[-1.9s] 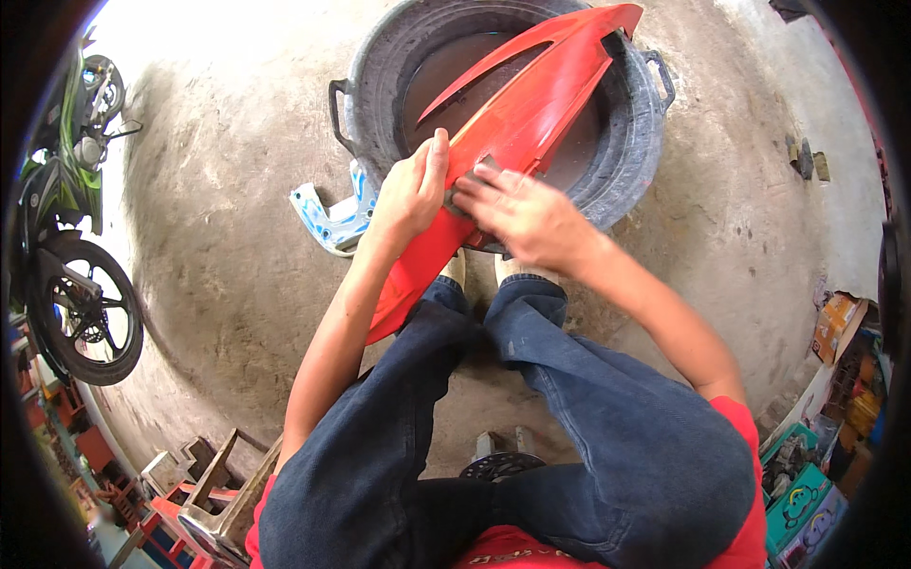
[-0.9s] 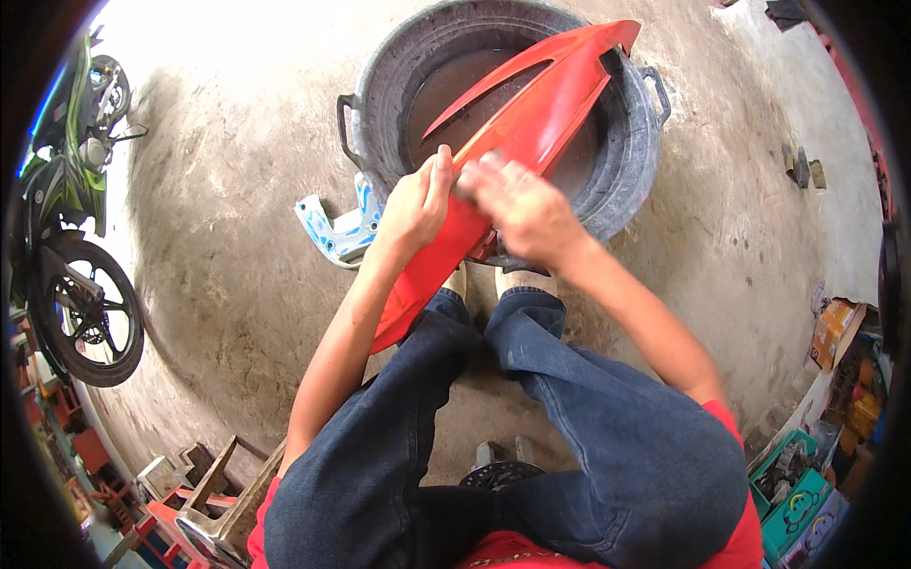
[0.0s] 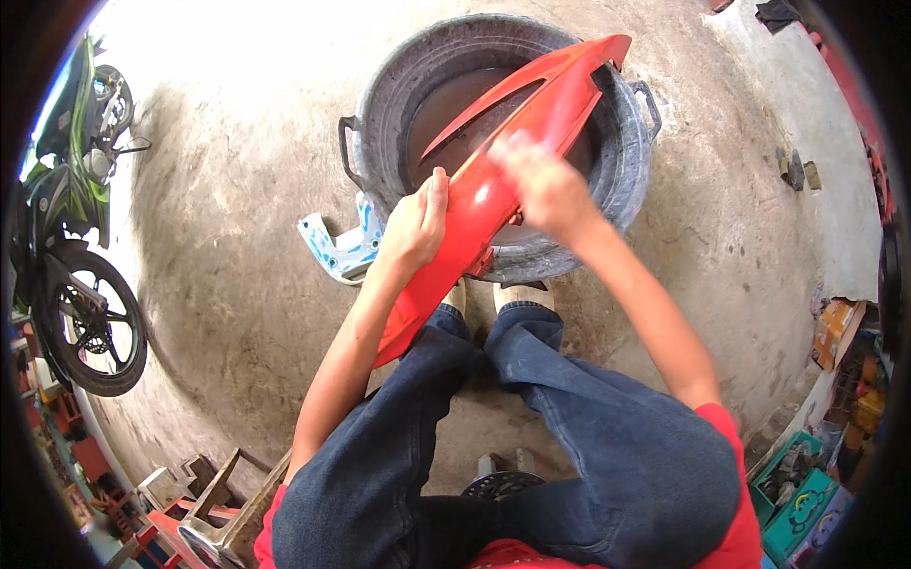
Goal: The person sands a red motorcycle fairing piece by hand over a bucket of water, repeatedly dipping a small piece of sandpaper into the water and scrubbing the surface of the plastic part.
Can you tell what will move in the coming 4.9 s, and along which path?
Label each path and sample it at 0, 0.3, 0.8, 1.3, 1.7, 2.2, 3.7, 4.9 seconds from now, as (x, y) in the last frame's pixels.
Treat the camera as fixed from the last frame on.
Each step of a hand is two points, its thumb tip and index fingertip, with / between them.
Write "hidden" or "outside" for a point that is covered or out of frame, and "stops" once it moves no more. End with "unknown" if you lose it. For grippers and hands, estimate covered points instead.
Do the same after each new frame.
red motorcycle fairing: (488, 179) (483, 179) (483, 178) (483, 180) (487, 175) (489, 181) (489, 160) (485, 173)
small piece of sandpaper: (510, 147) (459, 200) (458, 212) (474, 171) (465, 201) (503, 148) (480, 159) (470, 183)
left hand: (439, 178)/(446, 195) (429, 177)/(441, 195) (425, 175)/(437, 191) (430, 176)/(441, 195) (438, 195)/(438, 170) (439, 183)/(446, 191) (443, 191)/(446, 165) (445, 199)/(440, 198)
right hand: (514, 177)/(497, 152) (470, 248)/(440, 228) (483, 236)/(459, 215) (491, 200)/(469, 170) (479, 239)/(455, 209) (515, 179)/(500, 148) (487, 189)/(476, 157) (495, 210)/(475, 181)

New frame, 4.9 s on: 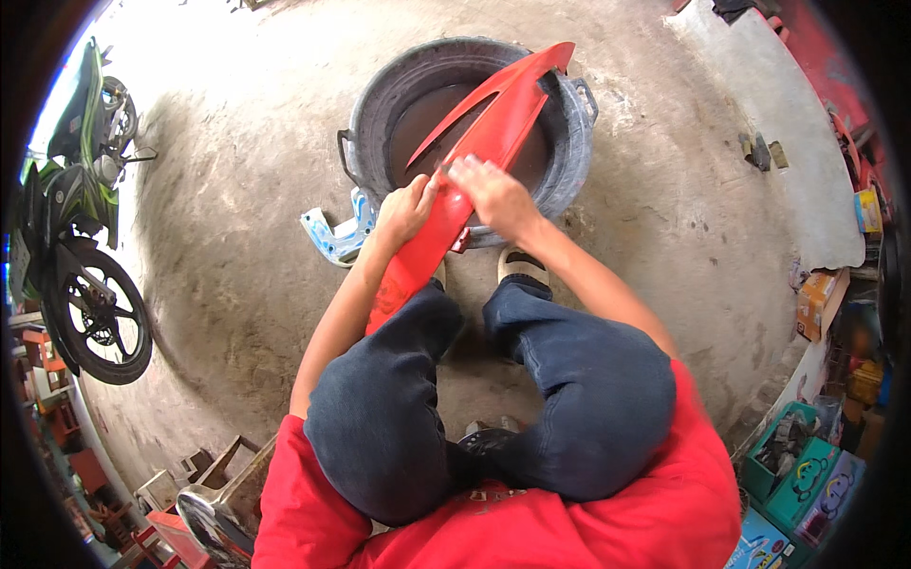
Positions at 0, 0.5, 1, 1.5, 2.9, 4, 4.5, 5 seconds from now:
small piece of sandpaper: (450, 171) (489, 139) (468, 162) (505, 125) (504, 136) (450, 172) (515, 123) (452, 180)
right hand: (471, 191)/(455, 169) (500, 163)/(485, 138) (486, 189)/(465, 165) (509, 149)/(498, 125) (503, 159)/(495, 136) (475, 185)/(454, 163) (515, 151)/(506, 126) (467, 205)/(448, 183)

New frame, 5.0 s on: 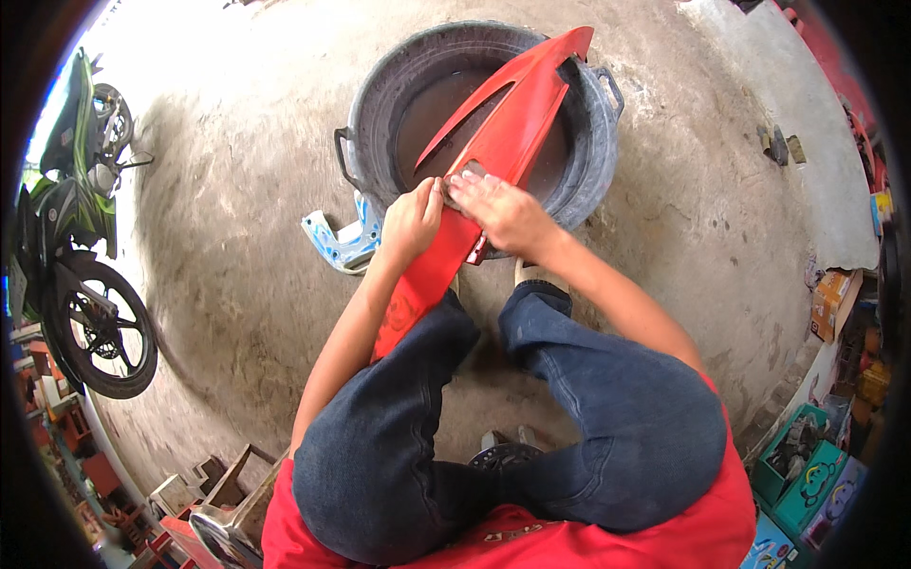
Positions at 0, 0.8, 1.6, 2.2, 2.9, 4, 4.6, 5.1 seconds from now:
small piece of sandpaper: (461, 182) (505, 140) (478, 167) (525, 113) (493, 144) (459, 208) (495, 172) (473, 160)
left hand: (441, 184)/(436, 196) (449, 182)/(446, 196) (443, 187)/(440, 193) (446, 188)/(449, 173) (441, 195)/(442, 166) (431, 188)/(434, 181) (441, 193)/(444, 169) (423, 185)/(421, 200)
right hand: (479, 210)/(457, 185) (514, 166)/(501, 141) (487, 199)/(469, 173) (526, 144)/(514, 116) (502, 175)/(489, 147) (481, 231)/(462, 211) (508, 204)/(498, 175) (488, 187)/(475, 161)

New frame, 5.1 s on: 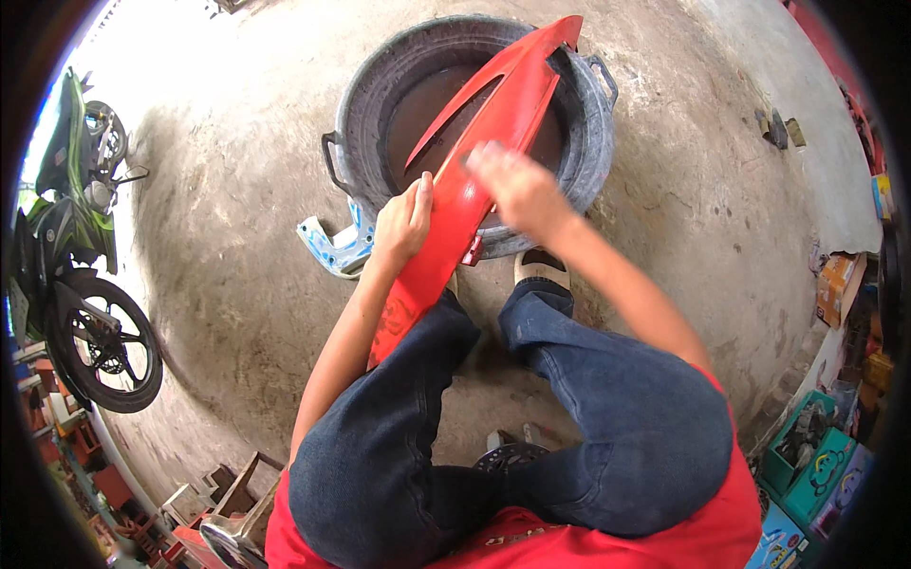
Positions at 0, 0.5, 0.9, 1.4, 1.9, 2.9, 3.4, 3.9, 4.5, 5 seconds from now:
small piece of sandpaper: (474, 156) (463, 159) (457, 165) (475, 193) (483, 193) (504, 111) (469, 143) (451, 174) (499, 128) (450, 166)
left hand: (424, 185)/(423, 200) (438, 185)/(436, 192) (435, 195)/(434, 187) (438, 198)/(438, 178) (443, 191)/(444, 179) (437, 170)/(436, 169) (427, 171)/(426, 162) (429, 171)/(429, 171) (433, 172)/(433, 159) (424, 173)/(425, 163)
right hand: (490, 184)/(477, 158) (485, 177)/(460, 158) (479, 189)/(457, 166) (495, 225)/(475, 197) (503, 221)/(486, 193) (511, 136)/(501, 113) (480, 173)/(464, 148) (480, 193)/(456, 172) (504, 158)/(493, 130) (473, 190)/(448, 170)

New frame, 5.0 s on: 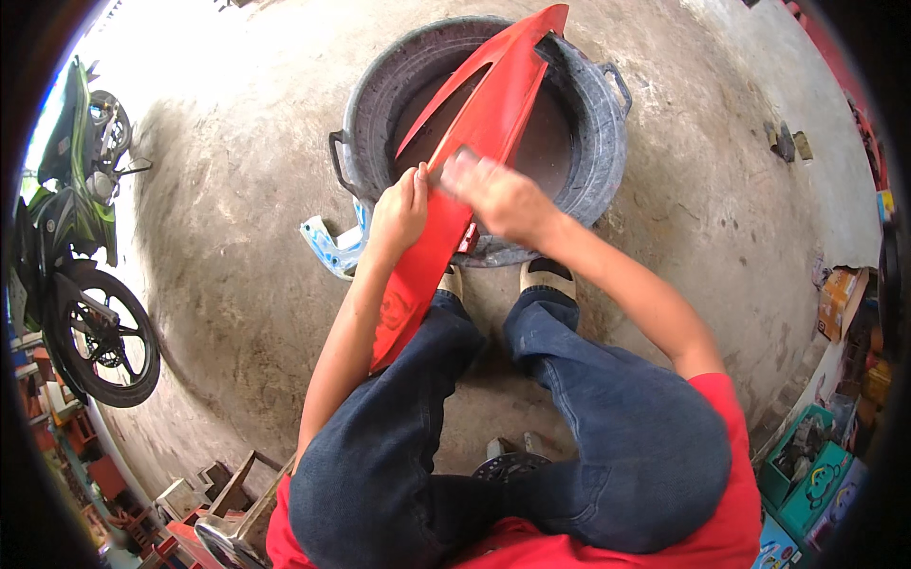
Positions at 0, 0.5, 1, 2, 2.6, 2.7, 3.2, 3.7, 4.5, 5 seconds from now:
red motorcycle fairing: (461, 156) (468, 164) (470, 164) (462, 167) (487, 159) (462, 169) (475, 160) (492, 155) (505, 157) (502, 155)
small piece of sandpaper: (451, 169) (494, 195) (523, 187) (460, 143) (526, 88) (455, 142) (470, 119) (507, 84) (560, 83) (552, 104)
left hand: (424, 176)/(425, 165) (428, 177)/(430, 163) (432, 178)/(432, 162) (431, 190)/(432, 167) (449, 175)/(438, 186) (433, 182)/(419, 196) (462, 137)/(448, 156) (453, 166)/(429, 190) (474, 165)/(454, 180) (464, 165)/(449, 177)
right hand: (475, 196)/(449, 174) (523, 211)/(507, 195) (525, 188)/(523, 182) (482, 166)/(465, 136) (518, 114)/(515, 95) (475, 166)/(461, 139) (487, 141)/(478, 117) (525, 115)/(513, 85) (557, 106)/(557, 82) (552, 130)/(554, 106)

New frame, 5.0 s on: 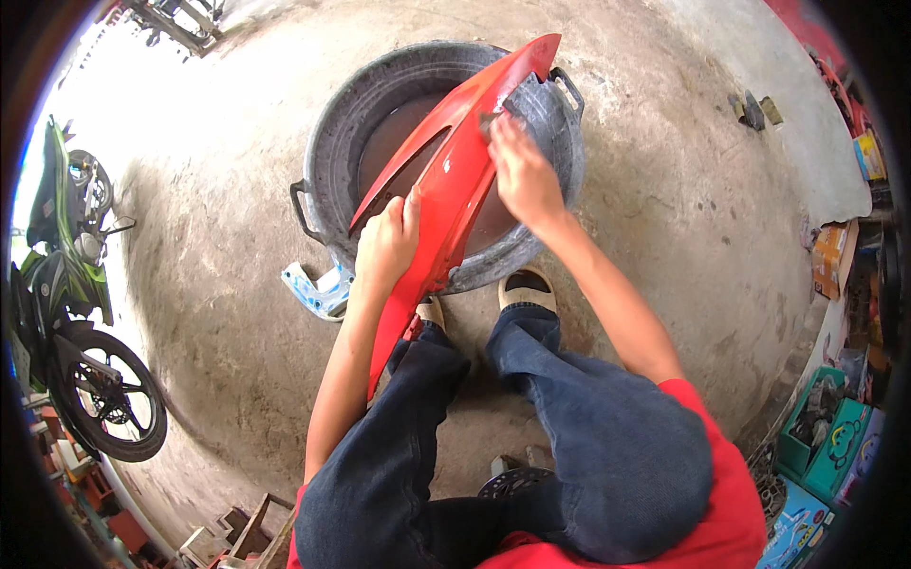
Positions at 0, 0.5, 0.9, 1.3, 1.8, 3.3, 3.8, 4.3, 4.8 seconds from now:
red motorcycle fairing: (451, 184) (443, 188) (443, 187) (440, 191) (427, 190) (426, 197) (422, 191) (422, 199) (433, 200)
small piece of sandpaper: (491, 124) (445, 163) (466, 98) (445, 119) (408, 187) (436, 149) (410, 187) (419, 152) (449, 126)
left hand: (415, 200)/(404, 214) (412, 209)/(407, 198) (413, 204)/(403, 210) (409, 207)/(397, 215) (391, 200)/(393, 213) (386, 208)/(388, 207) (390, 198)/(392, 203) (389, 222)/(387, 217) (396, 222)/(397, 217)
right hand: (495, 151)/(494, 125) (457, 197)/(442, 168) (472, 125)/(461, 101) (457, 146)/(442, 119) (436, 213)/(410, 187) (452, 176)/(439, 148) (439, 204)/(410, 178) (443, 177)/(426, 153) (455, 152)/(449, 127)

